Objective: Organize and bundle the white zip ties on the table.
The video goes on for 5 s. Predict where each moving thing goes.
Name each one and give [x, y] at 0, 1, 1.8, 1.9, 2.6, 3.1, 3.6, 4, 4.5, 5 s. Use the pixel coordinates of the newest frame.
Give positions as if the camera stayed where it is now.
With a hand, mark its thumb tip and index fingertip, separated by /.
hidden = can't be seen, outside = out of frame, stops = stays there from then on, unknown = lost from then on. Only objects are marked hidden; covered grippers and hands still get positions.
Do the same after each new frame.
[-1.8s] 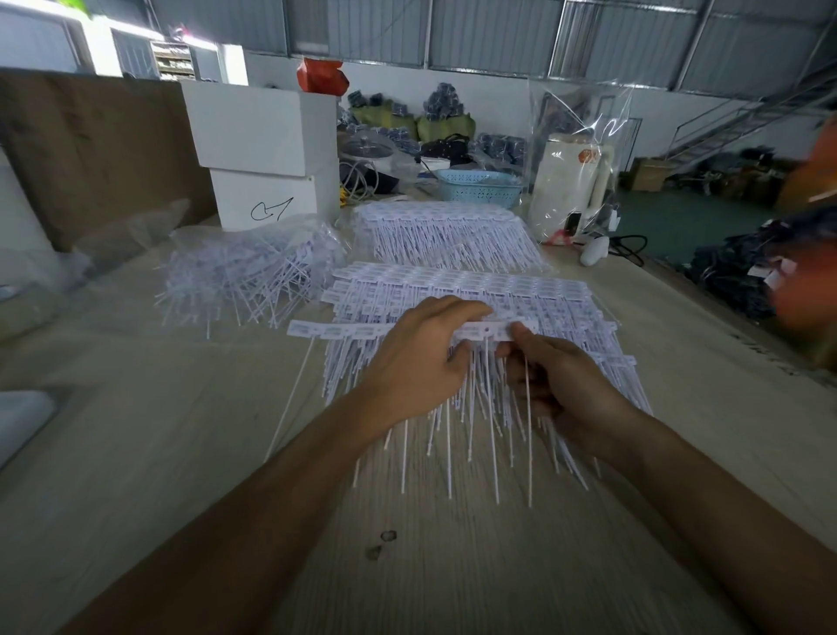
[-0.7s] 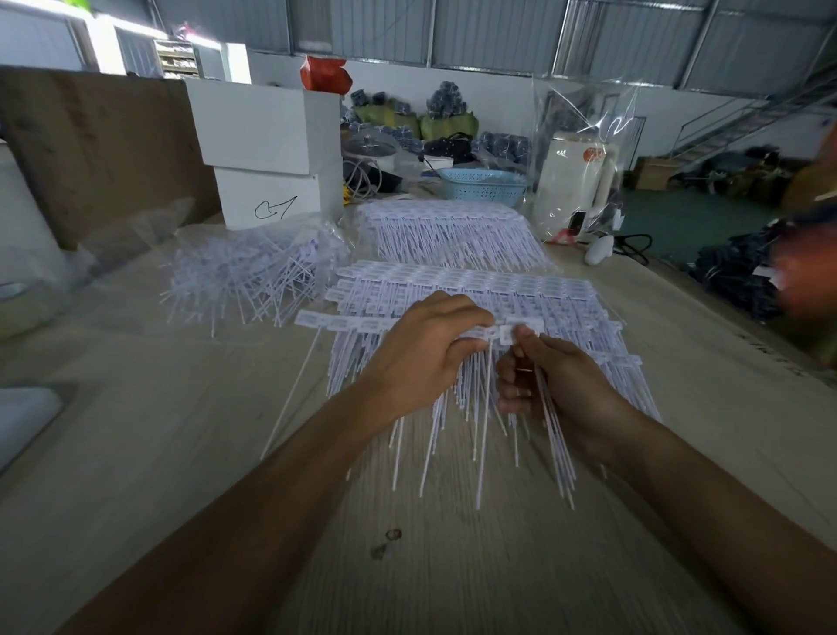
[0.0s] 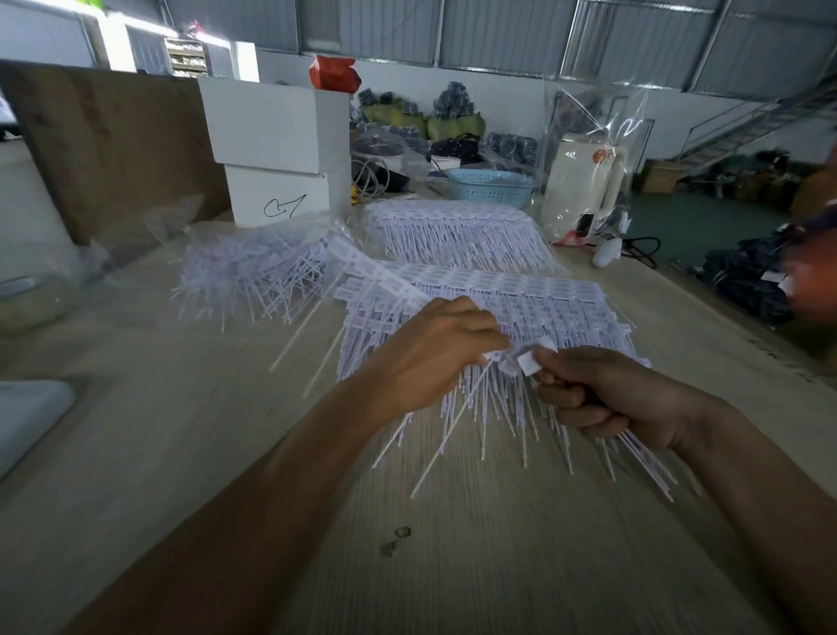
white zip tie strip: [494, 359] [489, 344] [508, 344] [508, 347] [499, 365] [498, 344] [497, 345] [501, 340] [511, 341] [510, 344]
left hand: [478, 352]/[505, 344] [489, 344]/[496, 315] [490, 332]/[496, 334] [487, 332]/[490, 347] [506, 365]/[515, 345] [498, 346]/[500, 321] [506, 350]/[504, 325] [497, 341]/[504, 310] [465, 341]/[493, 336] [482, 340]/[504, 321]
right hand: [537, 347]/[556, 377] [530, 317]/[530, 351] [518, 328]/[531, 370] [513, 335]/[540, 376] [562, 309]/[577, 337] [523, 324]/[508, 363] [513, 319]/[513, 359] [519, 324]/[536, 352] [513, 339]/[541, 374] [528, 321]/[538, 363]

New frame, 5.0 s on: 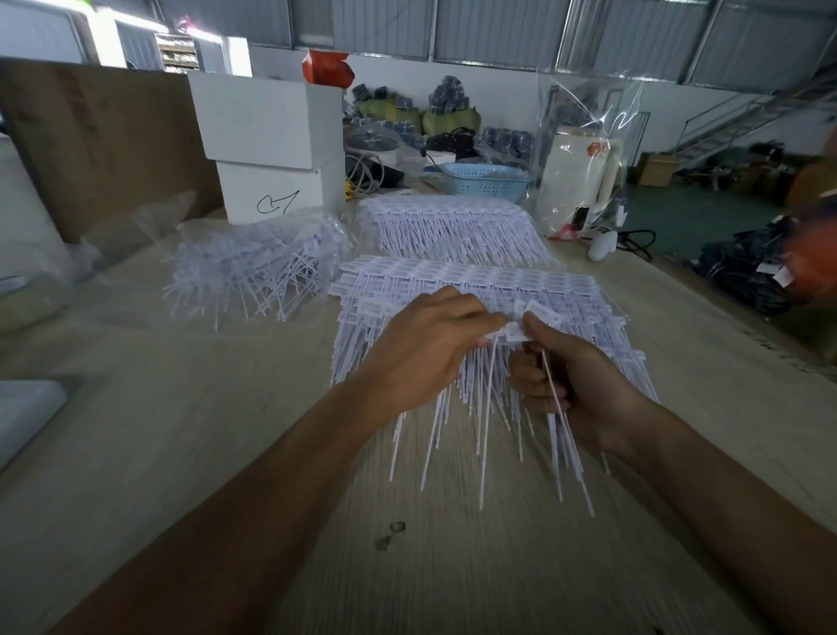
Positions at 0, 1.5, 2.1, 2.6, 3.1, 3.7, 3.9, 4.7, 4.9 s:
left hand: [475, 334]/[497, 315] [496, 346]/[492, 327] [478, 342]/[488, 316] [480, 333]/[488, 337] [481, 329]/[494, 312] [454, 325]/[483, 311] [488, 347]/[484, 313] [478, 345]/[496, 309] [476, 340]/[489, 312]
right hand: [521, 314]/[531, 356] [513, 314]/[516, 347] [509, 325]/[516, 356] [502, 333]/[533, 372] [515, 321]/[516, 351] [504, 335]/[526, 369] [509, 329]/[509, 361] [516, 327]/[532, 349] [506, 328]/[520, 356]

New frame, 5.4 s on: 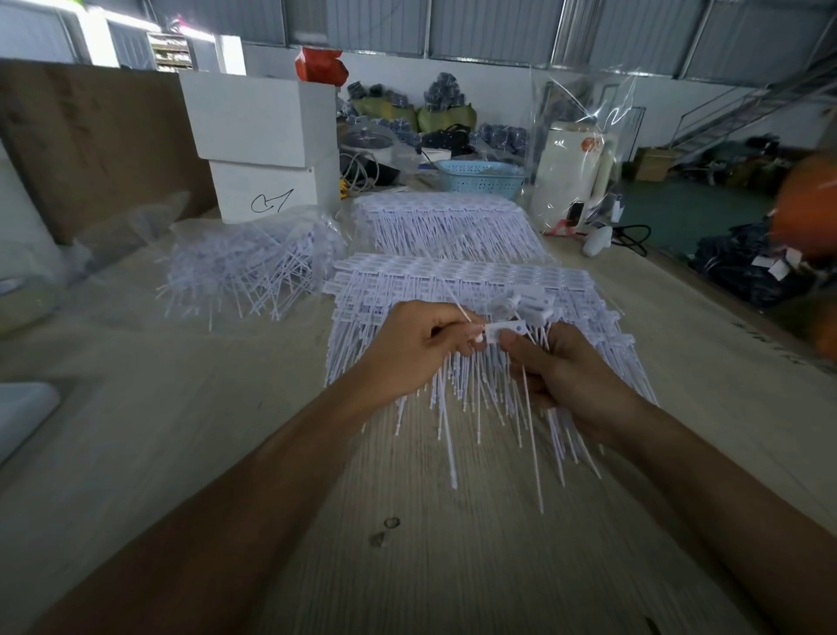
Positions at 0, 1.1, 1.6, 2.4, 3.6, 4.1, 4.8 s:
left hand: [470, 324]/[482, 326] [485, 348]/[486, 317] [490, 345]/[500, 311] [462, 315]/[484, 302] [438, 303]/[453, 291] [471, 320]/[482, 302] [479, 315]/[476, 292]
right hand: [500, 330]/[507, 362] [501, 324]/[509, 359] [489, 328]/[519, 360] [508, 319]/[538, 351] [502, 325]/[535, 354] [497, 329]/[517, 355] [487, 329]/[499, 358]

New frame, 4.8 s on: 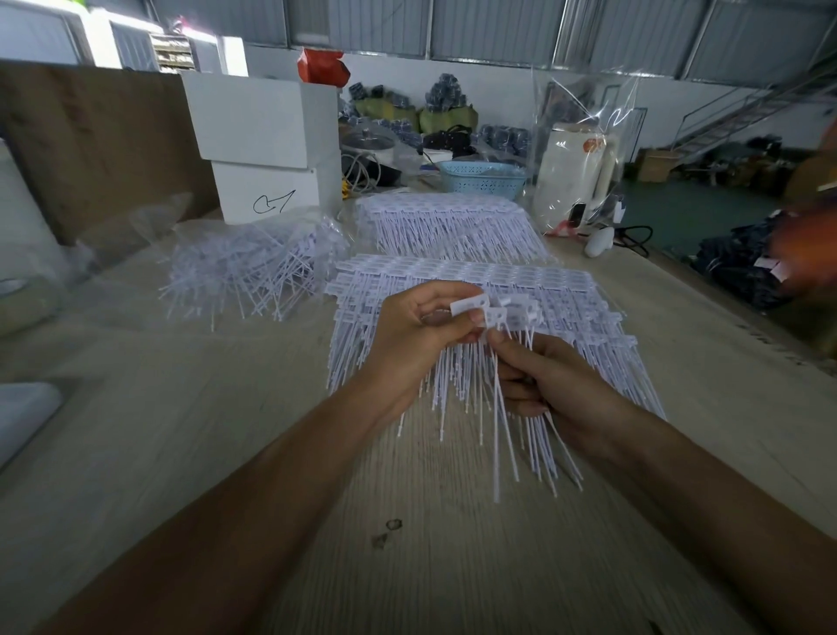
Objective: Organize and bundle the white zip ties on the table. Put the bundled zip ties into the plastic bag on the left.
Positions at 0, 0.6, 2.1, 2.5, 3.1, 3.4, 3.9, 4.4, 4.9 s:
white zip tie strip: [510, 330] [515, 356] hidden hidden hidden hidden hidden hidden hidden
white zip tie strip: hidden hidden hidden [433, 266] [474, 272] [479, 269] [494, 248] [505, 170] [462, 248]
clear plastic bag of zip ties: [249, 263] [249, 263] hidden [198, 244] [246, 251] stops
left hand: [480, 316]/[477, 294] [368, 246]/[366, 224] unknown

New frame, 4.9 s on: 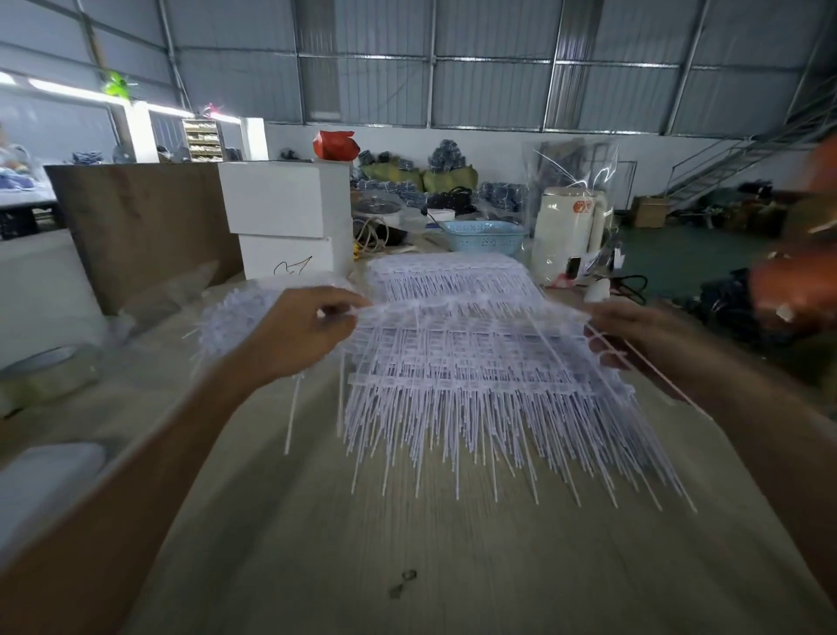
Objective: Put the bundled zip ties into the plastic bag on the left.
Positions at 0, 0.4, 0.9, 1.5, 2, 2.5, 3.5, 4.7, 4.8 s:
white zip tie strip: [464, 312] [453, 373] [379, 401] [377, 411] [379, 415] [388, 416] [385, 405] [370, 417] [377, 414]
left hand: [350, 318]/[366, 305] [365, 355]/[368, 359] [487, 386]/[488, 371] [495, 394]/[494, 384] [499, 404]/[497, 382] [517, 411]/[509, 372] [484, 397]/[487, 370] [479, 388]/[480, 372] [483, 393]/[486, 376]
right hand: [597, 319]/[577, 319] [556, 365]/[544, 355] [511, 387]/[500, 391] [520, 383]/[516, 382] [573, 342]/[568, 375] [510, 378]/[518, 413] [507, 373]/[504, 412] [521, 367]/[504, 394] [518, 372]/[508, 404]

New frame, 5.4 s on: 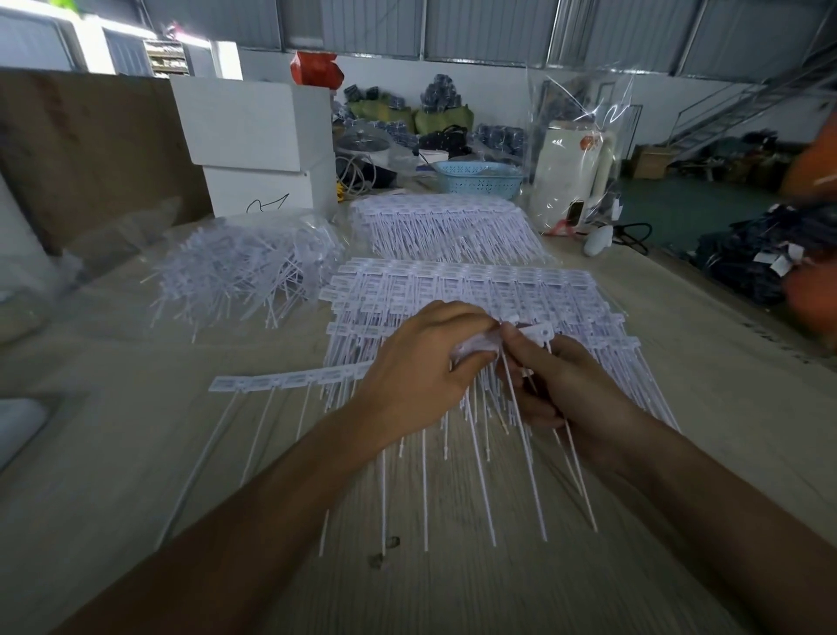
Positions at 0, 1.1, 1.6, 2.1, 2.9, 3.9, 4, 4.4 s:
white zip tie strip: [364, 373] [362, 379] [368, 348] [452, 351] [463, 343] [479, 333] [477, 335] [468, 341]
left hand: [487, 350]/[494, 331] [504, 364]/[501, 340] [470, 344]/[482, 323] [479, 352]/[489, 334] [490, 351]/[487, 322] [472, 323]/[486, 324] [482, 333]/[485, 325] [493, 349]/[491, 319]
right hand: [505, 325]/[516, 375] [494, 331]/[504, 371] [503, 326]/[504, 365] [503, 331]/[533, 380] [497, 324]/[518, 361] [525, 303]/[490, 354] [512, 304]/[487, 365] [510, 311]/[509, 366]

